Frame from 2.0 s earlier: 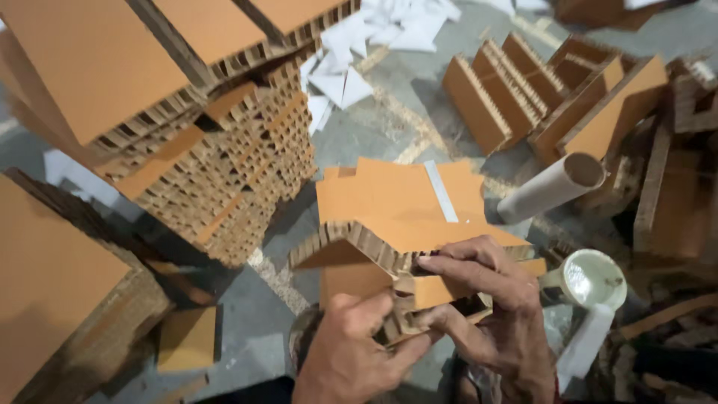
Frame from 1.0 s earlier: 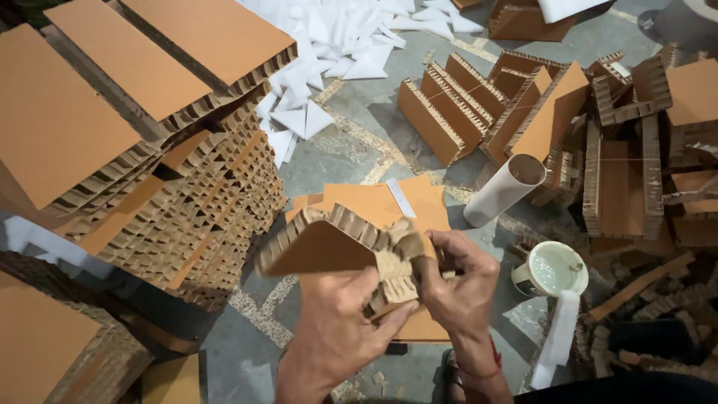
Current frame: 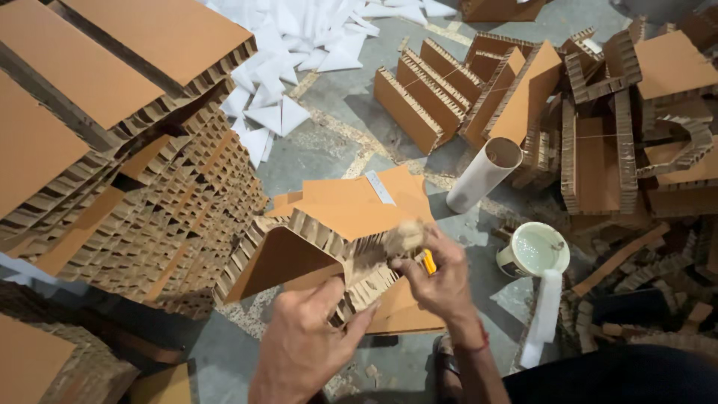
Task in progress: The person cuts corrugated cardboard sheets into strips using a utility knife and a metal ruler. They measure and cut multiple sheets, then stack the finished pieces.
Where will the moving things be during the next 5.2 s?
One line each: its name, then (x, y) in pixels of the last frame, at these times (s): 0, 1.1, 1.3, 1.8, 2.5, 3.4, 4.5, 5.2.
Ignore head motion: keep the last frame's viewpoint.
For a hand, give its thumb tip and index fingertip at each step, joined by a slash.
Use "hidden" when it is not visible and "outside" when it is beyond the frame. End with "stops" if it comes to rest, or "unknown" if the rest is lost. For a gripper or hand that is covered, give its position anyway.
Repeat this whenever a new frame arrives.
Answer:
grooved honeycomb cardboard panel: (325, 258) (343, 255) (344, 257) (322, 272) (322, 277) (308, 304) (328, 258) (329, 254)
long honeycomb cardboard strip: (406, 238) (487, 163) (490, 146) (570, 167) hidden hidden hidden hidden
small cardboard scrap: hidden hidden hidden (405, 205) (425, 222) (703, 232) hidden hidden
left hand: (372, 307)/(358, 287) (377, 327)/(363, 301) (378, 328)/(364, 300) (319, 326)/(302, 284) (304, 340)/(286, 293) (292, 354)/(278, 305) (247, 229)/(213, 202) (263, 246)/(229, 223)
right hand: (399, 259)/(402, 243) (430, 200)/(426, 202) (441, 185)/(439, 190) (571, 206)/(567, 202) (414, 249)/(421, 207) (601, 234)/(578, 206) (395, 257)/(403, 245) (388, 266)/(400, 248)

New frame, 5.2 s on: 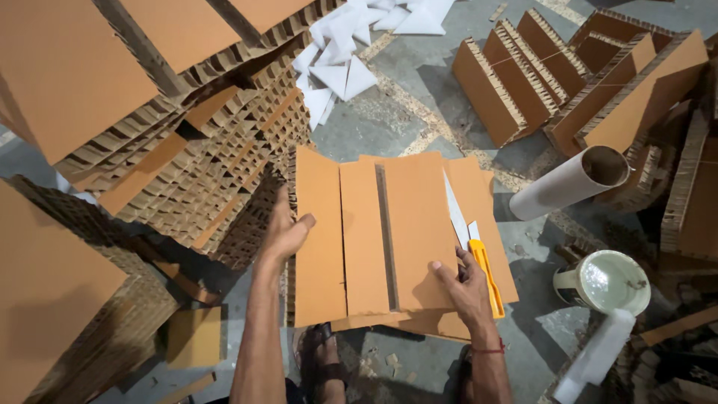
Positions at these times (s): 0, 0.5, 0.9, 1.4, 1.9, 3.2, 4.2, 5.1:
grooved honeycomb cardboard panel: (376, 238) (382, 231) (382, 234) (384, 238) (363, 235) (351, 228) outside outside
left hand: (311, 216)/(281, 185) (324, 215)/(297, 177) (342, 210)/(313, 171) (344, 214)/(315, 177) (346, 215)/(317, 174) (354, 215)/(324, 173) (184, 201)/(61, 91) (161, 160)/(48, 93)
right hand: (436, 265)/(451, 247) (435, 263)/(451, 245) (432, 263)/(453, 244) (432, 264)/(453, 244) (405, 269)/(426, 225) (387, 282)/(412, 226) (502, 191)/(542, 131) outside

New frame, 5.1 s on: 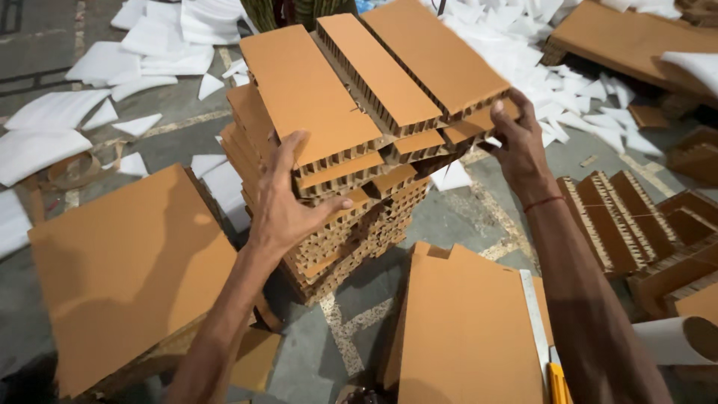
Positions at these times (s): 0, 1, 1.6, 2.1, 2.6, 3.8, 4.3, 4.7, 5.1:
grooved honeycomb cardboard panel: (370, 73) (326, 85) stops
yellow utility knife: (558, 382) (558, 382) (558, 382) (558, 382) (558, 382) (558, 382) (558, 382) outside outside
stack of flat cardboard sheets: (471, 331) (471, 331) (471, 331) (471, 331) (471, 331) (471, 331) (471, 331) (502, 359) (513, 370)
left hand: (351, 207)/(299, 133) (320, 214)/(280, 185) (313, 223)/(264, 191) (307, 209)/(290, 200) (308, 211)/(268, 204) (346, 349)/(345, 329) (393, 333)/(365, 312) (408, 311)/(398, 301) (422, 311)/(417, 294)
right hand: (492, 108)/(508, 90) (443, 159)/(448, 107) (430, 153)/(451, 110) (433, 145)/(441, 110) (438, 139)/(459, 92) (481, 314)/(491, 299) (523, 393)/(553, 384) outside outside

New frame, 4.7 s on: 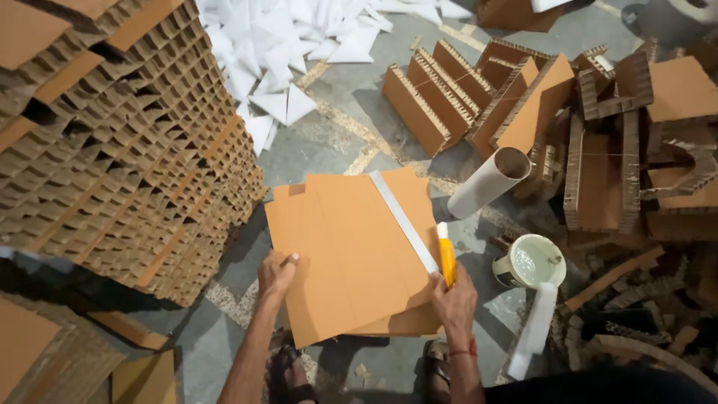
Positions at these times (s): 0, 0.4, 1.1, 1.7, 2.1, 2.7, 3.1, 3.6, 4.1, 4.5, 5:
yellow utility knife: (447, 258) (465, 279) (433, 245) (442, 241) (398, 215) (384, 171) (397, 182) (432, 246) (365, 156) (367, 146) (389, 175)
stack of flat cardboard sheets: (357, 252) (371, 256) (340, 265) (364, 290) (367, 282) (368, 259) (355, 263) (346, 291) (335, 246) stops
left hand: (296, 254)/(286, 250) (308, 247)/(299, 234) (279, 275)/(275, 280) (310, 356)/(311, 365) (350, 338)/(361, 339) (382, 320)/(377, 317) (355, 317)/(364, 320) (292, 311)/(293, 318) (346, 310)/(343, 308) (357, 302)/(371, 285) (320, 299)/(328, 292)
right hand: (436, 270)/(453, 259) (456, 293)/(470, 288) (437, 259)/(448, 244) (440, 255)/(451, 246) (398, 223)/(405, 208) (378, 188)/(395, 169) (389, 196)/(415, 189) (414, 254)/(431, 261) (362, 169)/(372, 161) (362, 159)/(369, 164) (398, 202)/(400, 203)

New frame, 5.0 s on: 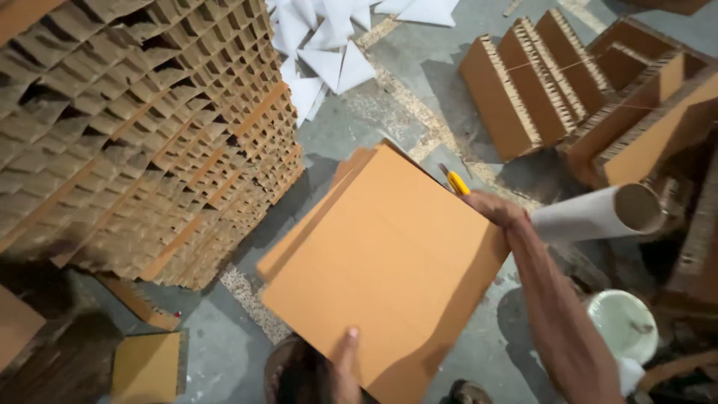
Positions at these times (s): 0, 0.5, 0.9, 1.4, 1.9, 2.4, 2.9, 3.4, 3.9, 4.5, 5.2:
yellow utility knife: (457, 182) (515, 302) (531, 316) (528, 320) (502, 295) (569, 339) outside stops
stack of flat cardboard sheets: (384, 272) (396, 284) (389, 295) (397, 292) (384, 293) (381, 290) (381, 290) (375, 288) (372, 277) (375, 266) (378, 282)
left hand: (353, 329)/(363, 316) (324, 283)/(337, 281) (319, 290)/(317, 265) (326, 267)/(312, 244) (304, 290)/(294, 282) (243, 336)/(254, 329) (328, 376)/(311, 358) (318, 366)/(305, 368) (336, 372)/(310, 363) (297, 333)/(290, 328) (315, 348)/(296, 333)
right hand: (460, 214)/(460, 214) (493, 295)/(479, 299) (506, 298)/(497, 289) (503, 297)/(494, 287) (478, 270)/(473, 253) (534, 319)/(539, 323) (465, 348)/(488, 319) (458, 348)/(479, 321) (457, 332)/(457, 319) (452, 333)/(467, 327) (446, 346)/(457, 331)

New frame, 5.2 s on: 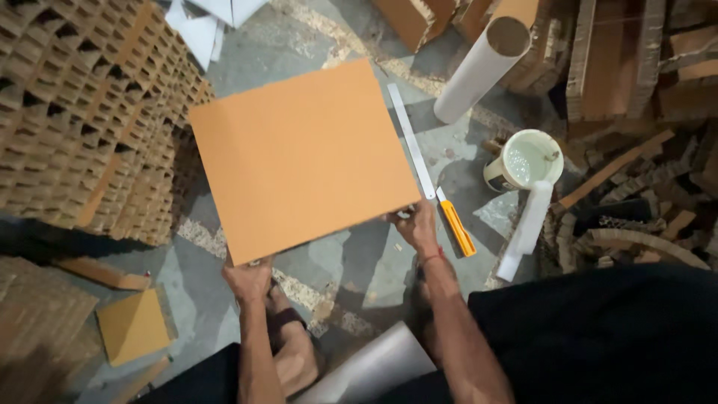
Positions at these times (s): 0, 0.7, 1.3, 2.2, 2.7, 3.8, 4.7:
metal ruler: (411, 140) (411, 140) (411, 140) (411, 140) (411, 140) (418, 128) (338, 130)
stack of flat cardboard sheets: (303, 159) (316, 159) (309, 153) (307, 150) stops
left hand: (271, 243)/(251, 236) (279, 253)/(247, 224) (270, 241)/(249, 226) (266, 249)/(251, 240) (272, 248)/(260, 257) (242, 209)/(209, 191) (296, 203)/(255, 158)
right hand: (386, 212)/(392, 196) (394, 233)/(411, 170) (391, 217)/(402, 178) (391, 212)/(400, 188) (396, 210)/(396, 200) (433, 177)/(439, 179) (433, 164)/(441, 161)

